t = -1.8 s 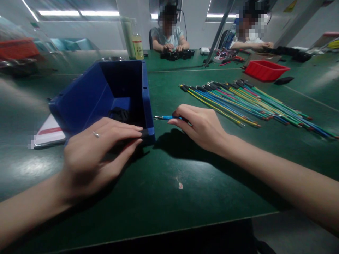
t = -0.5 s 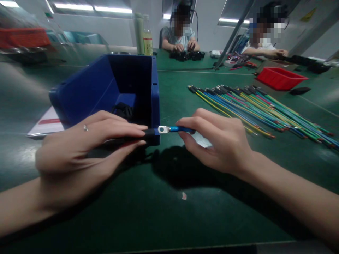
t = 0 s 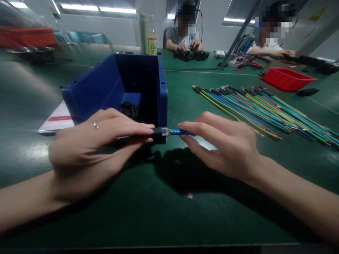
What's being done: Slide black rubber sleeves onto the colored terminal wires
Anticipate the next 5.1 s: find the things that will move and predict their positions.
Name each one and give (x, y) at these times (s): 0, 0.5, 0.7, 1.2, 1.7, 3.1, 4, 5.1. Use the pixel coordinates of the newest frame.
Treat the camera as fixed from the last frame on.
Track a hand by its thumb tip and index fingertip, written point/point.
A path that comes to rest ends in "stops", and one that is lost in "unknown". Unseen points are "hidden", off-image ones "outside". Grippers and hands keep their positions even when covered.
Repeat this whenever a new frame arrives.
black rubber sleeve: (151, 133) (155, 140) (155, 140) (155, 142) (154, 144) (153, 146) (155, 151) (162, 137)
blue wire with ring terminal: (176, 132) (169, 138) (169, 139) (170, 141) (168, 143) (168, 145) (168, 150) (178, 136)
left hand: (142, 134)/(151, 131) (142, 140)/(155, 140) (140, 140)/(154, 141) (139, 145)/(155, 146) (141, 146)/(160, 145) (153, 151)/(161, 144) (151, 156)/(162, 151) (146, 140)/(146, 133)
right hand: (182, 133)/(176, 131) (183, 136)/(171, 136) (184, 135)/(169, 138) (185, 137)/(170, 141) (182, 141)/(170, 141) (182, 142)/(172, 142) (174, 151)/(169, 149) (184, 136)/(182, 137)

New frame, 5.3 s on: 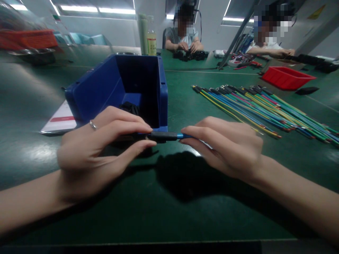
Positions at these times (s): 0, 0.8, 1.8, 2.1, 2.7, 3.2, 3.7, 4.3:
black rubber sleeve: (164, 136) (166, 139) (169, 145) (169, 146) (168, 147) (169, 145) (167, 143) (162, 148)
blue wire with ring terminal: (179, 135) (181, 139) (182, 146) (182, 146) (182, 148) (184, 145) (180, 143) (174, 149)
left hand: (153, 138)/(151, 135) (155, 140)/(158, 137) (142, 141)/(148, 150) (142, 140)/(148, 151) (142, 142)/(148, 152) (146, 148)/(160, 142) (138, 143)/(154, 141) (142, 143)/(143, 159)
right hand: (184, 135)/(182, 137) (182, 138)/(174, 134) (180, 143)/(173, 141) (179, 142)/(173, 141) (176, 145)/(171, 143) (178, 142)/(171, 140) (179, 142)/(174, 141) (177, 145)/(167, 142)

